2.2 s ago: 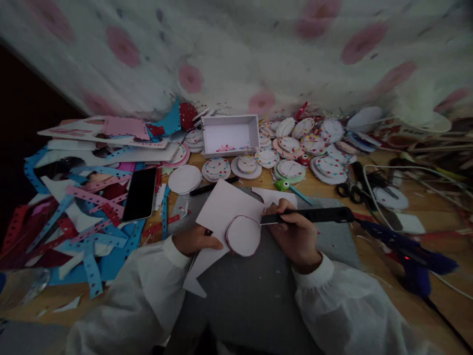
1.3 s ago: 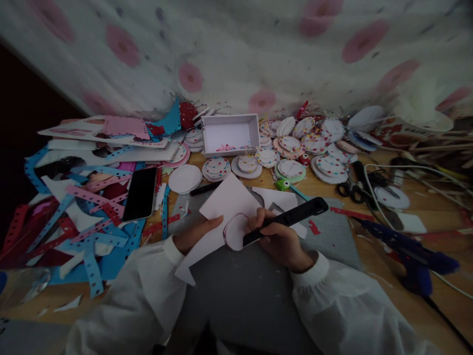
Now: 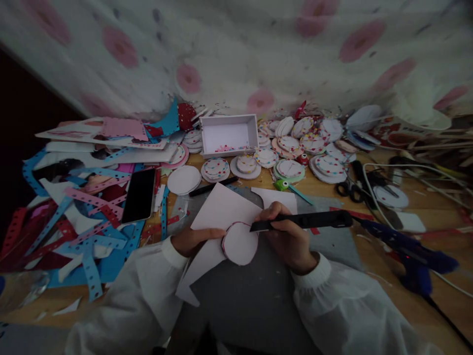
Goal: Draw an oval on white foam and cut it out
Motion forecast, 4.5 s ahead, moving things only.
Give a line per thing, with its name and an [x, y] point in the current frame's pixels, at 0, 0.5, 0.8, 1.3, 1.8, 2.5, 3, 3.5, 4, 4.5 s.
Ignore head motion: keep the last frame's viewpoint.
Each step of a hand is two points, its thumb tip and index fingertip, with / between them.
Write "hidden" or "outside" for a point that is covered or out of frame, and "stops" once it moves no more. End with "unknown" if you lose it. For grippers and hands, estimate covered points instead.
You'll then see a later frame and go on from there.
black utility knife: [303, 221] [301, 226] [314, 225] [338, 226] [334, 224] [325, 228] [326, 250] [328, 281] [277, 292] [273, 289]
white foam sheet: [217, 219] [218, 218] [218, 218] [252, 278] [259, 271] [247, 249] [234, 218] [240, 219] [249, 221] [249, 221]
white foam oval: [240, 244] [241, 244] [237, 241] hidden hidden hidden [232, 262] [236, 243] [241, 242] [240, 242]
left hand: [227, 233]/[232, 224] [227, 233]/[234, 220] [231, 242]/[230, 213] [225, 266]/[252, 254] [234, 270]/[257, 257] [236, 255]/[229, 215] [226, 249]/[236, 252] [221, 248]/[239, 226] [230, 251]/[246, 226] [227, 251]/[245, 223]
right hand: [273, 224]/[275, 219] [268, 226]/[270, 222] [277, 214]/[281, 212] [295, 207]/[301, 205] [292, 208]/[297, 205] [283, 204]/[284, 200] unknown

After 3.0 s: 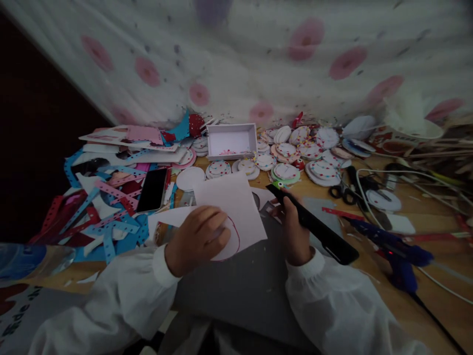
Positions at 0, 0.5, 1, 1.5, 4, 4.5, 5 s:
black utility knife: [306, 236] [303, 259] [258, 262] [256, 262] [288, 226] [289, 224] [290, 222]
white foam sheet: [228, 204] [236, 210] [243, 211] [242, 211] [235, 223] [238, 206] [237, 203]
white foam oval: [224, 239] [231, 231] [235, 228] [234, 228] [248, 253] [231, 231] [234, 227]
left hand: [220, 228]/[227, 231] [218, 234]/[235, 216] [225, 235]/[239, 215] [223, 235]/[239, 212] [240, 248]/[242, 240] [225, 222]/[220, 218] [237, 220]/[224, 207]

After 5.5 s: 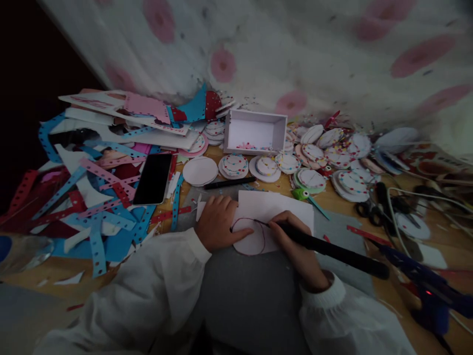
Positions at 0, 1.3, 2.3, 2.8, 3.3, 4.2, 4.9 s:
black utility knife: [316, 245] [324, 247] [329, 251] [332, 261] [333, 271] [345, 284] [299, 225]
white foam sheet: [253, 210] [259, 211] [261, 213] [260, 212] [261, 214] [256, 209] [260, 185]
white foam oval: [248, 237] [252, 239] [254, 241] [255, 242] [254, 243] [249, 235] [273, 219]
left hand: [256, 232]/[239, 211] [255, 260]/[244, 209] [259, 269]/[256, 207] [259, 269]/[255, 208] [258, 268]/[254, 208] [254, 257]/[245, 200] [245, 213]/[225, 178]
right hand: [271, 222]/[272, 228] [275, 222]/[275, 228] [279, 225]/[286, 227] [279, 228]/[277, 227] [284, 234]/[280, 235] [313, 229]/[315, 224] [273, 227]/[272, 209]

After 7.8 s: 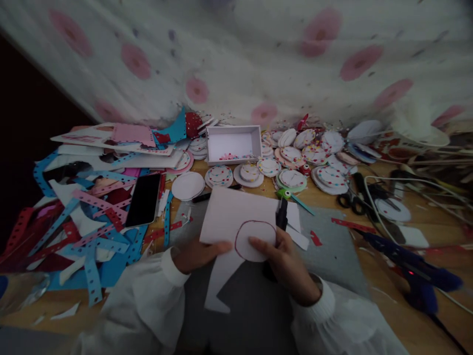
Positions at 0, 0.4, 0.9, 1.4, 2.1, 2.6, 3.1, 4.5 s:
black utility knife: [281, 223] [281, 223] [281, 223] [281, 223] [281, 223] [281, 223] [283, 232] [244, 255]
white foam sheet: [227, 217] [225, 220] [203, 212] hidden hidden [136, 199] stops
white foam oval: [256, 241] [253, 244] [272, 272] [269, 230] [270, 232] [243, 231] [218, 227] [231, 240]
left hand: [234, 242]/[232, 246] [225, 235]/[229, 226] [207, 219]/[214, 208] unknown
right hand: [251, 237]/[250, 228] [250, 241]/[244, 232] [266, 263]/[255, 258] [272, 229]/[274, 224] [282, 230]/[281, 230] [274, 233]/[270, 238] [283, 237]/[275, 220] [235, 262]/[237, 245]

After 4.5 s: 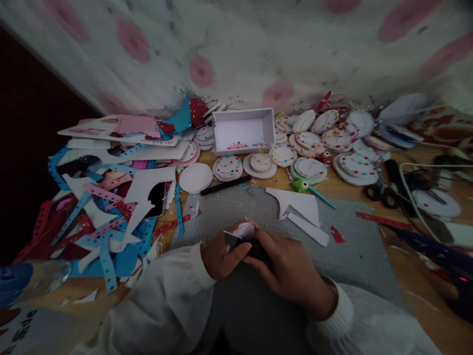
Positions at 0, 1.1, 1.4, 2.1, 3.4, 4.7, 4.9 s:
black utility knife: [255, 250] [259, 244] [260, 243] [262, 243] [266, 249] [261, 246] [261, 245]
left hand: [250, 244]/[262, 226] [254, 244]/[260, 226] [251, 239]/[259, 232] [250, 237]/[256, 230] [254, 246]/[270, 229] [259, 247]/[276, 233] [263, 247]/[272, 227]
right hand: [245, 258]/[247, 239] [249, 253]/[250, 230] [248, 248]/[252, 236] [253, 249]/[253, 233] [254, 256]/[252, 237] [249, 251]/[250, 240] [250, 250]/[251, 238]

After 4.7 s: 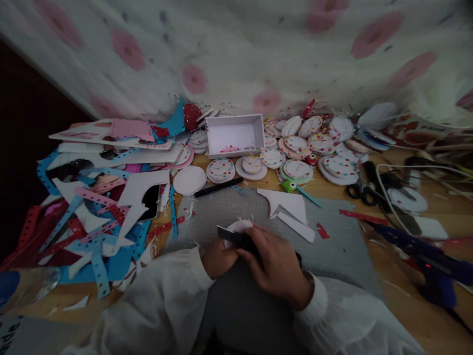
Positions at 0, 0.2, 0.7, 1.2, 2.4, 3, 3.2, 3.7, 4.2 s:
black utility knife: [253, 245] [252, 243] [254, 244] [284, 220] [260, 253] [279, 224] [269, 240] [259, 247] [260, 247]
white foam oval: [238, 231] [238, 231] [238, 230] [239, 234] [228, 234] [226, 237] [226, 236] [228, 224] [227, 224]
left hand: [250, 245]/[266, 231] [254, 245]/[263, 226] [252, 245]/[259, 224] [253, 240]/[246, 220] [230, 208]/[227, 226] [230, 209]/[230, 225] [229, 210]/[229, 225] [231, 209]/[233, 211] [232, 209]/[234, 213]
right hand: [241, 249]/[242, 239] [242, 248]/[243, 237] [244, 246]/[243, 234] [271, 221]/[276, 216] [245, 260]/[247, 249] [265, 229]/[268, 220] [258, 241]/[259, 232] [247, 253]/[248, 243] [248, 251]/[251, 241]

